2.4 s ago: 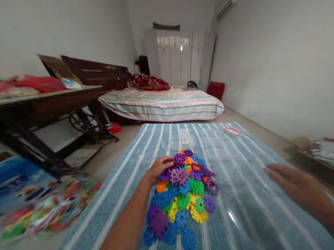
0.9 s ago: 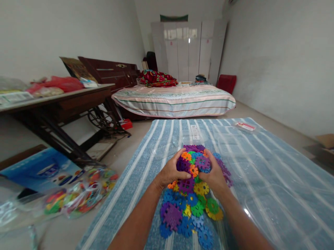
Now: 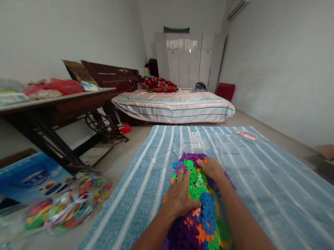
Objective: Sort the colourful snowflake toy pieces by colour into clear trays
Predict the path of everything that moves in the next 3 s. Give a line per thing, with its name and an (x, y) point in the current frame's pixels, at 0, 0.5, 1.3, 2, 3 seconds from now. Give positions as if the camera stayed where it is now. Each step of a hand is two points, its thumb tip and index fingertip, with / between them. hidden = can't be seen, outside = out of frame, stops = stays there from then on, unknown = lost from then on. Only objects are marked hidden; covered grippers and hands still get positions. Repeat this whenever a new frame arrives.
pile of colourful snowflake pieces: (197, 200) (197, 201) (195, 202) (199, 211) (199, 218)
left hand: (199, 206)/(191, 172) (193, 185)/(191, 162) (188, 187)/(186, 160) (201, 175)/(199, 156) (210, 182)/(208, 161)
right hand: (199, 161)/(203, 163) (193, 165)/(193, 178) (184, 166)/(188, 167) (205, 176)/(203, 176) (208, 164)/(200, 169)

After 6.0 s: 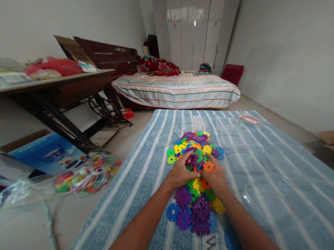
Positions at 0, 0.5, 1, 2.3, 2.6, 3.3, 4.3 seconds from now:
pile of colourful snowflake pieces: (196, 175) (196, 173) (193, 164) (190, 168) (187, 169) (186, 173) (192, 180)
left hand: (198, 175)/(194, 152) (196, 213)/(194, 170) (194, 195)/(200, 171) (181, 173)/(180, 151) (179, 167)/(171, 147) (178, 161)/(167, 146) (186, 159)/(179, 147)
right hand: (201, 170)/(206, 153) (198, 158)/(204, 141) (205, 143)/(209, 141) (184, 150)/(187, 152) (179, 151)/(184, 153) (175, 148)/(178, 140) (205, 164)/(213, 154)

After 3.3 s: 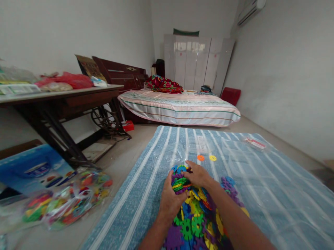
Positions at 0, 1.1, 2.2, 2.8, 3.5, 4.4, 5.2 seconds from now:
pile of colourful snowflake pieces: (196, 208) (203, 219) (204, 214) (208, 220) stops
left hand: (186, 192)/(174, 171) (195, 189)/(187, 172) outside/(185, 197) (205, 198)/(204, 175) (195, 196)/(192, 176) (201, 199)/(198, 178) outside/(187, 215)
right hand: (182, 174)/(184, 163) (219, 199)/(226, 185) outside/(220, 211) (213, 201)/(215, 179) (216, 197)/(214, 184) outside/(228, 222) (211, 183)/(211, 173)

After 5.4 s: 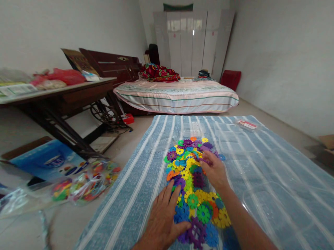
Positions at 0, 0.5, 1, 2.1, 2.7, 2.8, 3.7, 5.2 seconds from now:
pile of colourful snowflake pieces: (193, 186) (196, 182) (195, 180) (189, 180) (187, 177) (189, 178) (191, 182) (189, 179)
left hand: (185, 226)/(181, 187) (196, 179)/(198, 169) (206, 167)/(205, 155) (172, 159)/(175, 157) (178, 162)/(180, 149) (182, 161)/(181, 149) (175, 233)/(170, 191) (168, 157)/(167, 154)
right hand: (201, 161)/(202, 152) (208, 229)/(211, 200) (205, 216)/(205, 192) (203, 167)/(204, 152) (196, 167)/(194, 156) (197, 174)/(194, 162) (210, 220)/(212, 196) (209, 205)/(210, 195)

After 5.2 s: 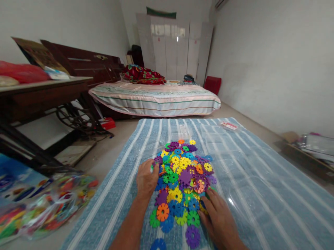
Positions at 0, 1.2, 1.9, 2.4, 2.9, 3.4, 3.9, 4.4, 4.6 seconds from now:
purple square toy piece: (185, 178) (185, 178) (185, 178) (185, 178) (185, 178) (185, 178) (185, 189) (189, 190) (194, 188)
right hand: (201, 210)/(201, 199) (210, 204)/(206, 197) (200, 197)/(200, 187) (200, 198)/(201, 189) (202, 197)/(202, 187) (184, 187)/(187, 174) (187, 194)/(188, 182) (195, 191)/(191, 187) (200, 190)/(197, 183)

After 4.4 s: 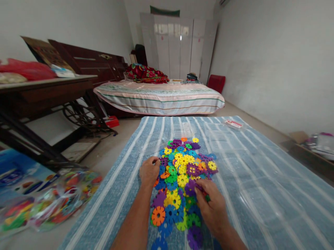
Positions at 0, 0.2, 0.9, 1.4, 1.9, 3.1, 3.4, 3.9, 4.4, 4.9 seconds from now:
purple square toy piece: (192, 187) (197, 186) (259, 170) (270, 167) stops
yellow snowflake piece: (218, 211) (218, 211) (218, 211) (218, 211) (217, 212) (255, 198) (261, 199) stops
blue snowflake piece: hidden hidden (219, 224) (219, 224) (219, 224) (219, 224) (219, 224) (219, 224) (216, 225) (230, 191)
right hand: (198, 190)/(194, 185) (203, 188)/(200, 182) (265, 172)/(262, 166) (274, 159)/(274, 156) (223, 212)/(217, 207) (251, 202)/(251, 197) (249, 212)/(246, 200) (235, 216)/(233, 205) (225, 230)/(211, 223) (231, 191)/(223, 183)

